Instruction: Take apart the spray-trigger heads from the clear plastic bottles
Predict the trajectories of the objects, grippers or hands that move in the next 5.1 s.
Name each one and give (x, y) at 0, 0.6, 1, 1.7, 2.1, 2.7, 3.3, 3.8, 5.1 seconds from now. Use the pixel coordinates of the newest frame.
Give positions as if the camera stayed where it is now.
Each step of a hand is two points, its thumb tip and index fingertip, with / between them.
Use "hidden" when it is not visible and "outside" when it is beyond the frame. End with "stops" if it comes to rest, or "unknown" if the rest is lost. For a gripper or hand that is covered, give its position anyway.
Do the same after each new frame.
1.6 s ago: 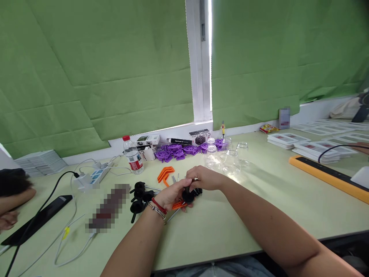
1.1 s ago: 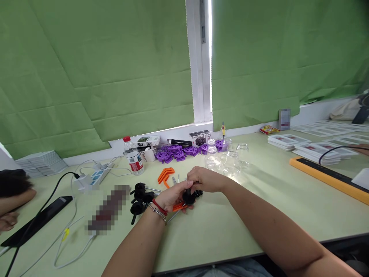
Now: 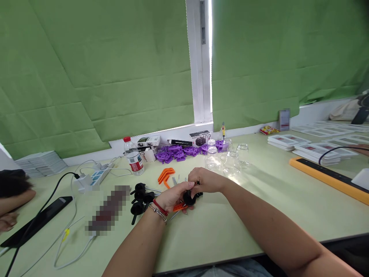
black spray head with orange trigger: (188, 199) (188, 197) (188, 197) (188, 197) (183, 184) (177, 171) (185, 164) stops
left hand: (193, 182)/(195, 195) (192, 182)/(196, 191) (192, 182)/(196, 191) (191, 181)/(196, 193) (176, 172)/(187, 178) (174, 168)/(176, 162) (156, 168)/(154, 168) (156, 169)/(153, 169) (137, 171)/(134, 171)
right hand: (190, 197)/(195, 192) (195, 199)/(193, 192) (195, 198)/(192, 192) (194, 197)/(192, 191) (190, 188)/(193, 185) (184, 174)/(181, 188) (197, 166)/(198, 169) (200, 170)/(197, 171) (170, 198)/(168, 198)

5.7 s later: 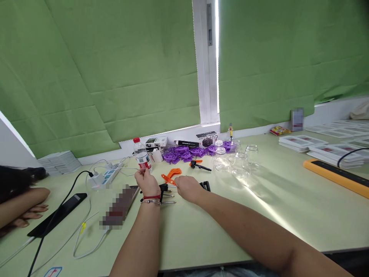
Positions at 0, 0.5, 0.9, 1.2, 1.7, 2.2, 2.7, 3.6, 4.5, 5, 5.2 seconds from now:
black spray head with metal stem: (163, 189) (179, 184) (179, 179) (180, 179) (185, 178) (184, 179) (170, 173) (169, 173) (193, 184) (191, 184) (187, 184)
orange trigger lever: (168, 179) (187, 168) (199, 162) (200, 164) (190, 172) (189, 172) (174, 169) (173, 169) (194, 178) (190, 180) (187, 179)
left hand: (147, 168)/(145, 169) (185, 170)/(183, 173) (181, 167)/(179, 169) (182, 166)/(180, 169) (195, 179)/(189, 170) (184, 169)/(185, 167) (167, 165)/(167, 166) (166, 166)/(167, 167) (190, 172)/(195, 172) (189, 172)/(194, 172) (185, 170)/(191, 170)
right hand: (182, 187)/(177, 187) (200, 173)/(199, 174) (205, 172)/(207, 171) (206, 173)/(206, 172) (201, 179)/(202, 181) (197, 178)/(200, 177) (187, 183)/(188, 185) (183, 185)/(184, 187) (197, 170)/(195, 170) (195, 177)/(185, 178) (194, 181)/(182, 175)

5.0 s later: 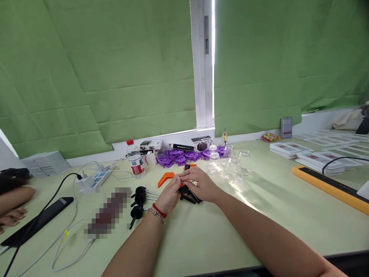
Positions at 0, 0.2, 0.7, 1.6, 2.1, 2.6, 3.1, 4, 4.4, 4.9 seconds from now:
black spray head with metal stem: (183, 189) (180, 188) (181, 190) (173, 177) (170, 178) (169, 177) stops
orange trigger lever: (182, 185) (180, 184) (182, 185) (175, 171) (170, 171) (168, 170) (168, 172) (173, 170) (169, 171) (167, 170)
black nozzle tube: hidden hidden hidden hidden hidden hidden (191, 199) (186, 184) (182, 184) (180, 184)
left hand: (182, 176)/(187, 176) (178, 174)/(184, 174) (177, 174)/(187, 174) (169, 171)/(173, 169) (167, 177)/(165, 171) (165, 173)/(165, 171) (166, 176)/(165, 172) (168, 175)/(168, 172) (164, 174)/(165, 168) (172, 173)/(169, 169)
right hand: (188, 182)/(178, 182) (187, 186)/(175, 179) (188, 187)/(177, 181) (191, 175)/(184, 168) (189, 186)/(189, 187) (189, 187)/(188, 186) (188, 199)/(189, 197) (187, 186)/(188, 188) (184, 188)/(184, 189) (180, 186)/(184, 189)

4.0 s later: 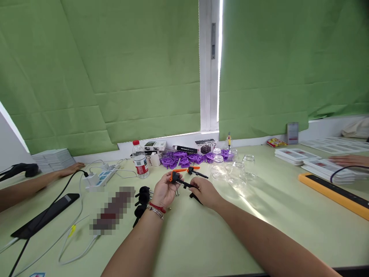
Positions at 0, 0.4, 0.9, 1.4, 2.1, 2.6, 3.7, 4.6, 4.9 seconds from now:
black spray head with metal stem: (175, 178) (173, 177) (174, 175) (177, 177) (177, 184) (177, 184) (181, 187) (178, 186) (179, 184)
orange trigger lever: (177, 171) (174, 172) (172, 171) (172, 170) (178, 202) (179, 203) (181, 205) (178, 199) (179, 196)
left hand: (172, 176)/(172, 172) (169, 175)/(170, 168) (176, 174)/(173, 170) (181, 179)/(182, 170) (185, 181)/(182, 183) (186, 180)/(182, 185) (187, 181)/(185, 188) (178, 177)/(177, 170) (178, 175)/(177, 170)
right hand: (191, 188)/(192, 189) (188, 189)/(188, 190) (185, 187)/(188, 190) (188, 183)/(192, 189) (190, 185)/(191, 186) (191, 186)/(192, 187) (190, 189)/(192, 189) (191, 187)/(189, 185) (192, 184)/(189, 183)

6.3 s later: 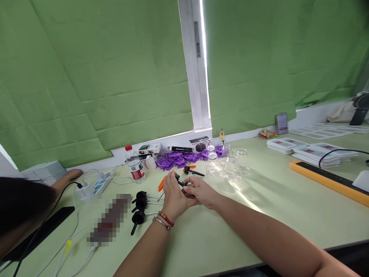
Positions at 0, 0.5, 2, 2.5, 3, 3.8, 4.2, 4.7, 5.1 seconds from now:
black spray head with metal stem: (177, 178) (179, 179) (181, 195) (190, 203) stops
orange trigger lever: hidden hidden (173, 205) (180, 211) stops
black nozzle tube: (183, 184) (184, 185) (178, 186) (187, 192) stops
left hand: (194, 198)/(177, 171) (196, 198)/(182, 173) (177, 177)/(184, 188) (188, 183)/(195, 196) (190, 186)/(196, 196) (189, 187)/(195, 198) (190, 186)/(196, 197) stops
right hand: (182, 188)/(183, 185) (180, 189)/(182, 182) (188, 181)/(186, 179) (193, 193)/(191, 192) (193, 199)/(191, 196) (192, 203)/(192, 198) (193, 205)/(190, 197) (194, 203)/(192, 195) (195, 204)/(194, 196)

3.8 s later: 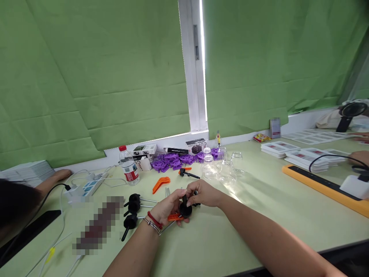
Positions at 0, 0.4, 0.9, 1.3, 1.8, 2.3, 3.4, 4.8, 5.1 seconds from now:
black spray head with metal stem: (185, 209) (185, 209) (185, 209) (186, 209) (185, 209) (186, 209) (174, 193) (170, 173) (177, 176)
orange trigger lever: (175, 218) (174, 217) (174, 217) (174, 217) (174, 217) (174, 217) (167, 206) (175, 171) (180, 172)
black nozzle tube: (184, 199) (184, 199) (184, 199) (184, 198) (182, 198) (183, 197) (167, 183) (178, 176) (184, 177)
left hand: (185, 190)/(190, 202) (185, 189)/(191, 201) (184, 189)/(191, 198) (184, 188)/(192, 198) (183, 188)/(191, 201) (183, 188)/(191, 201) (165, 175)/(180, 184) (163, 180)/(159, 173) (160, 181)/(157, 174)
right hand: (187, 207)/(187, 201) (188, 209)/(186, 201) (189, 208)/(187, 199) (190, 208)/(189, 200) (189, 207)/(189, 199) (189, 208)/(191, 200) (185, 201)/(189, 199) (180, 177)/(182, 180) (187, 178)/(189, 180)

